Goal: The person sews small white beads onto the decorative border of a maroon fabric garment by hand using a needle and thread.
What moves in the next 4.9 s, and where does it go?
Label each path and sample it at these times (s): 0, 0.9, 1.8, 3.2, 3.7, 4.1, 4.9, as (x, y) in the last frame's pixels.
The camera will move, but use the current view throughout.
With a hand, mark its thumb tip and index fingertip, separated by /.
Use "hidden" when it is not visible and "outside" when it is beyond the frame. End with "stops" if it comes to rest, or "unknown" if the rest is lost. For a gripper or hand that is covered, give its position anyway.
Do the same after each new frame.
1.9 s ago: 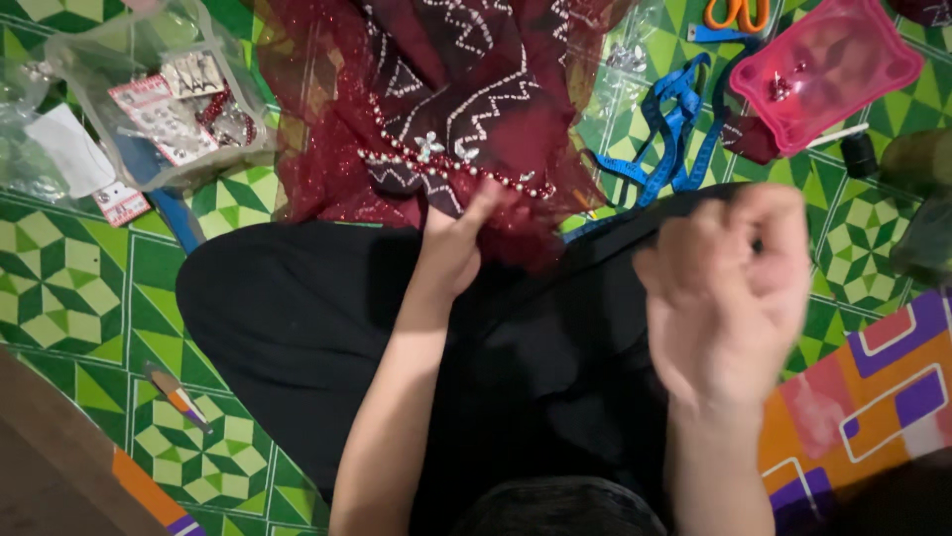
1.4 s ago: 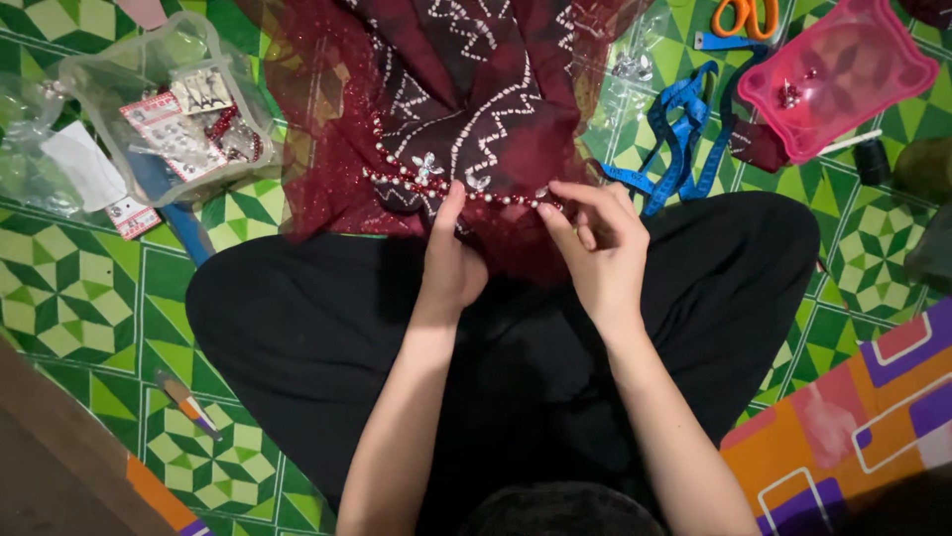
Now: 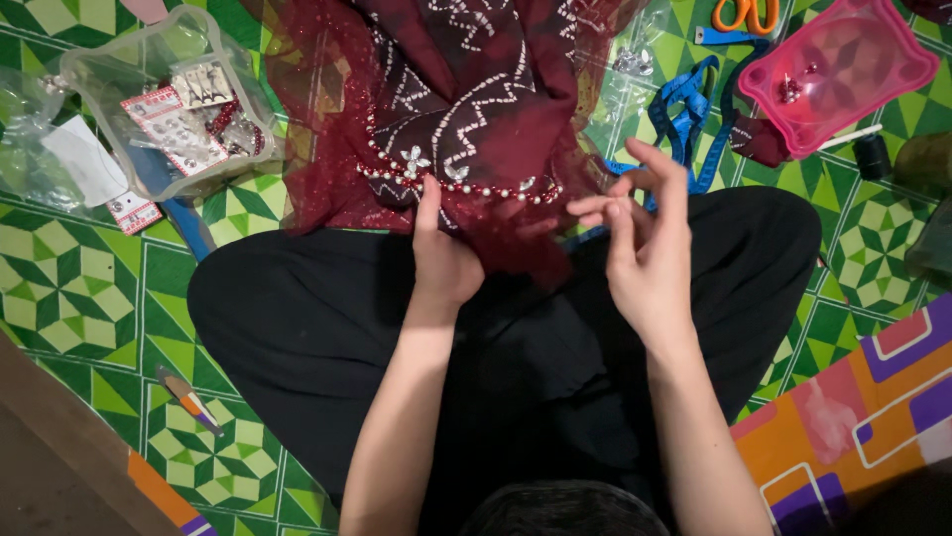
sewing needle with thread: hidden (556, 183) (552, 190) (523, 193) hidden hidden (523, 182)
left hand: (427, 178)/(469, 152) (448, 179)/(501, 166) (436, 170)/(502, 152) (510, 196)/(498, 165) (507, 195)/(492, 164) stops
right hand: (613, 200)/(632, 145) (569, 178)/(564, 178) (577, 188)/(569, 184) (525, 204)/(539, 193) (526, 201)/(537, 197) (531, 199)/(542, 192) (527, 175)/(530, 164)

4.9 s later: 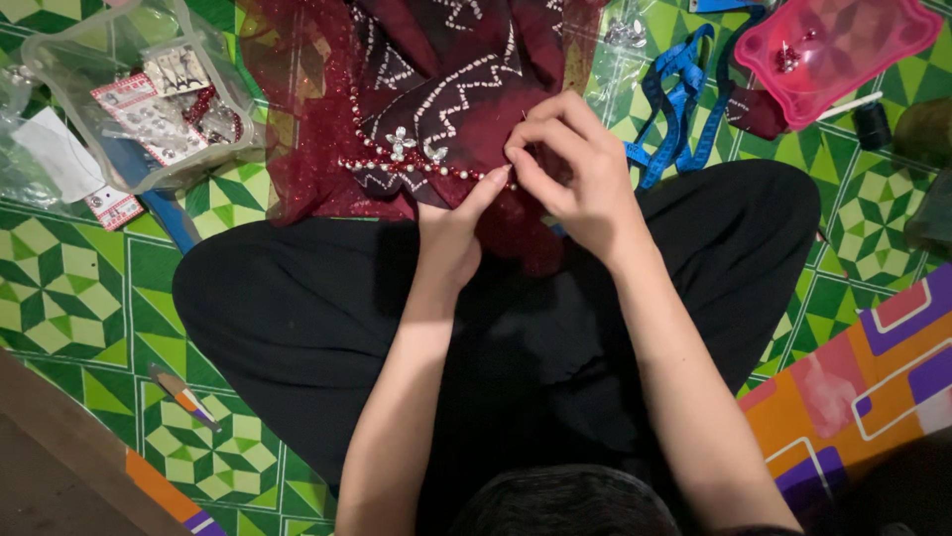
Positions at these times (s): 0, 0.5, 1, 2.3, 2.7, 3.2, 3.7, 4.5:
maroon beaded garment: (437, 98) (435, 98) (435, 96) (439, 76) (445, 88) stops
sewing needle with thread: (510, 161) (504, 154) (508, 145) hidden (526, 165) (516, 164) (518, 168) (530, 168)
left hand: (500, 178)/(475, 140) (499, 175)/(472, 137) (457, 167)/(449, 140) (492, 170)/(467, 133) (499, 173)/(477, 137) (495, 175)/(487, 148) (498, 178)/(484, 145) (497, 168)/(478, 139)
right hand: (514, 153)/(517, 142) (510, 147)/(512, 136) (515, 140)/(516, 131) (565, 159)/(563, 106) (546, 172)/(538, 159) (538, 179)/(531, 160) (543, 176)/(535, 162) (551, 162)/(544, 157)

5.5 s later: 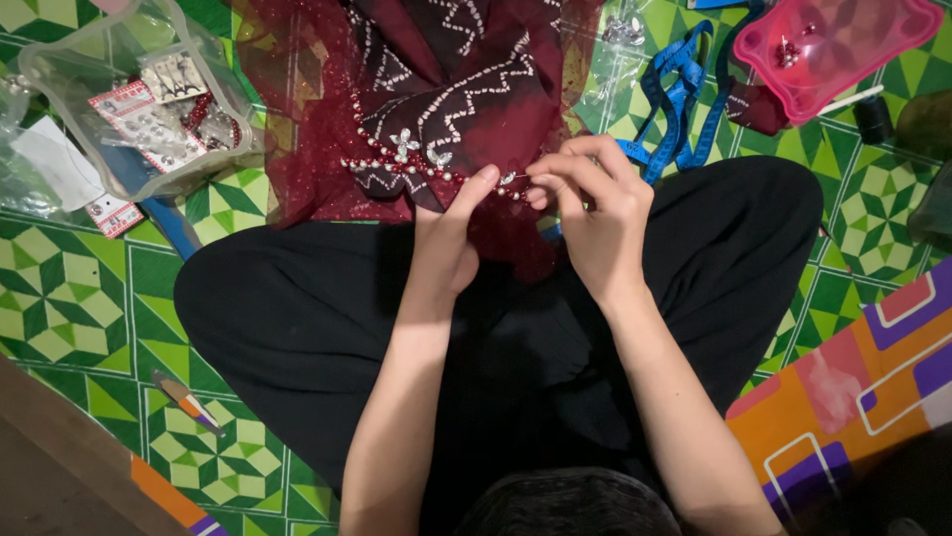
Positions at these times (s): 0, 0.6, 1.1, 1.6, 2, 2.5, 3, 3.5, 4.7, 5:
sewing needle with thread: (522, 176) (520, 180) (529, 179) (533, 184) (533, 184) (534, 186) (535, 187) (544, 183) (535, 175) (502, 200)
left hand: (490, 175)/(473, 144) (495, 177)/(473, 141) (502, 180)/(485, 148) (506, 184)/(491, 151) (506, 185)/(487, 151) (509, 186)/(487, 151) (512, 184)/(489, 149) (517, 189)/(505, 163) (505, 180)/(487, 148) (502, 178)/(486, 149)
right hand: (548, 168)/(538, 162) (550, 168)/(536, 163) (547, 171)/(541, 173) (543, 176)/(543, 178) (546, 177)/(540, 176) (547, 177)/(543, 177) (547, 176)/(545, 177) (554, 185)/(554, 177) (543, 173)/(574, 172) (528, 188)/(525, 174)

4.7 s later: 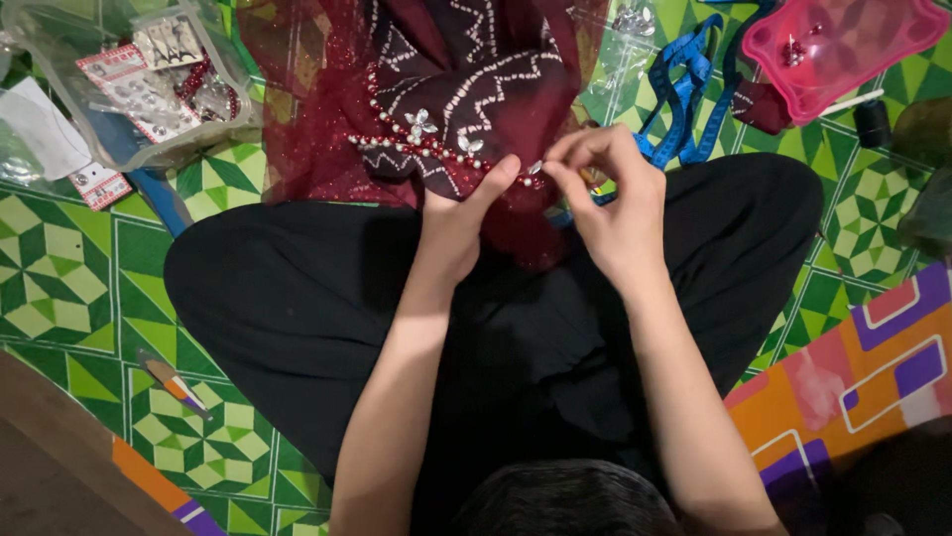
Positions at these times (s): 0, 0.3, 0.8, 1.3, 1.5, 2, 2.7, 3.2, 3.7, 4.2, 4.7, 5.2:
maroon beaded garment: (446, 89) (446, 88) (445, 86) (448, 82) (453, 84) (452, 82) (452, 77) (442, 69) (442, 37) (457, 16) (493, 7) (493, 7)
sewing needle with thread: (541, 164) (508, 188) (441, 236) (357, 298) (353, 304) (320, 336) hidden hidden hidden hidden hidden hidden
left hand: (509, 168)/(491, 134) (505, 166)/(488, 136) (479, 206)/(493, 162) (493, 170)/(472, 124) (509, 167)/(479, 122) (519, 167)/(485, 111) (506, 158)/(475, 114) (487, 160)/(476, 124) (491, 155)/(486, 132) (479, 172)/(512, 150) (435, 217)/(387, 175) (621, 67)/(629, 61)
right hand: (550, 162)/(581, 161) (535, 176)/(533, 161) (426, 274)/(411, 250) (350, 309)/(346, 298) (339, 315)/(337, 308) (318, 340)/(316, 334) (365, 395)/(338, 403) (838, 158)/(857, 153) (602, 135)/(599, 135) (627, 139)/(626, 140) (578, 142)/(578, 139) (539, 165)/(539, 131)

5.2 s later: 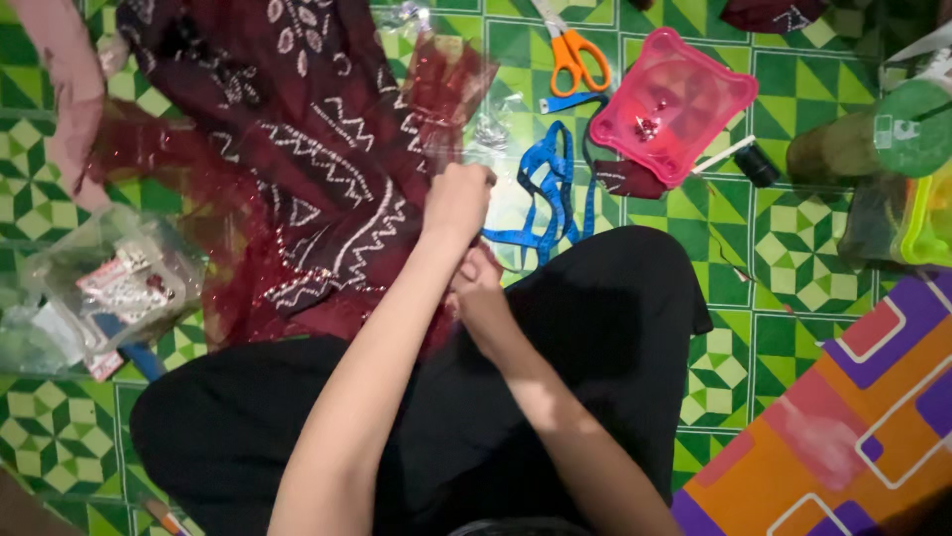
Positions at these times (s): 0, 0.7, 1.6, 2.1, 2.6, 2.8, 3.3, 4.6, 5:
maroon beaded garment: (320, 194) (320, 194) (320, 194) (320, 194) (320, 194) (320, 194) (320, 194) (313, 212) (332, 198)
sewing needle with thread: hidden hidden hidden hidden hidden (403, 287) (376, 309) (375, 322) (417, 334)
silvery white leaf-shaped bead: hidden hidden hidden hidden (341, 259) (342, 316) (277, 382) hidden hidden
left hand: (485, 184)/(495, 177) (505, 181)/(499, 164) (497, 180)/(496, 179) (497, 185)/(498, 171) (364, 233)/(369, 218) (377, 289)/(381, 270) (355, 321)/(362, 307) (379, 272)/(379, 262) (392, 260)/(395, 253)
right hand: (447, 272)/(443, 245) (440, 264)/(437, 244) (431, 275)/(430, 255) (450, 255)/(452, 252) (465, 258)/(469, 250) (416, 292)/(417, 281) (383, 312)/(383, 305) (398, 310)/(394, 308) (428, 325)/(439, 323)

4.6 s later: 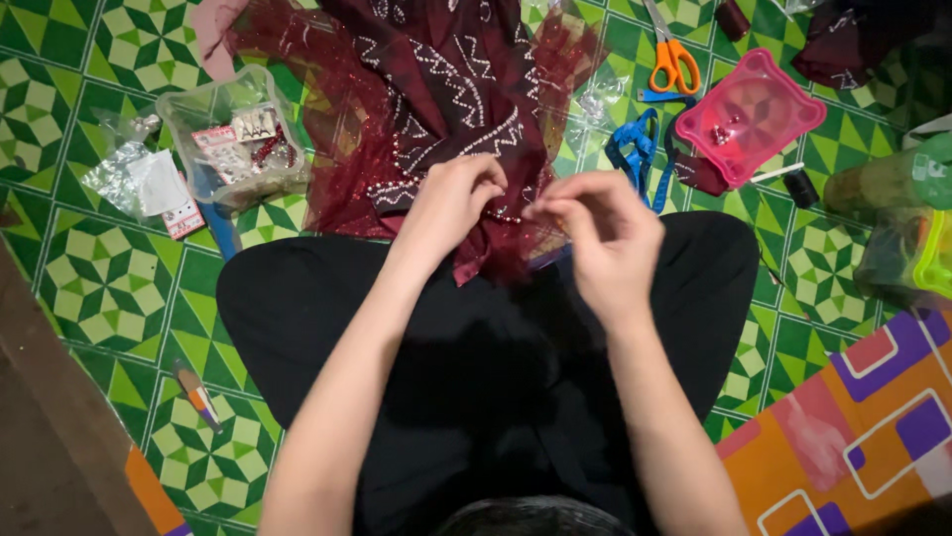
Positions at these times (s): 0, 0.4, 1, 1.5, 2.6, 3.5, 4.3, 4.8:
maroon beaded garment: (451, 122) (457, 120) (446, 123) (452, 126) (445, 134) (443, 157) (447, 169) (449, 170)
sewing needle with thread: (535, 204) (596, 207) hidden hidden hidden (537, 230) (503, 235) (503, 237)
left hand: (500, 188)/(502, 179) (500, 186)/(504, 181) (467, 205)/(459, 215) (471, 190)/(487, 191) (437, 214)/(464, 200) (466, 222)/(471, 207) (463, 223)/(473, 215) (466, 223)/(479, 217)
right hand: (560, 197)/(561, 192) (613, 198)/(620, 200) (637, 175)/(643, 180) (642, 201)/(647, 205) (652, 209)/(659, 215) (548, 236)/(545, 222) (505, 241)/(509, 236) (506, 242)/(509, 237)

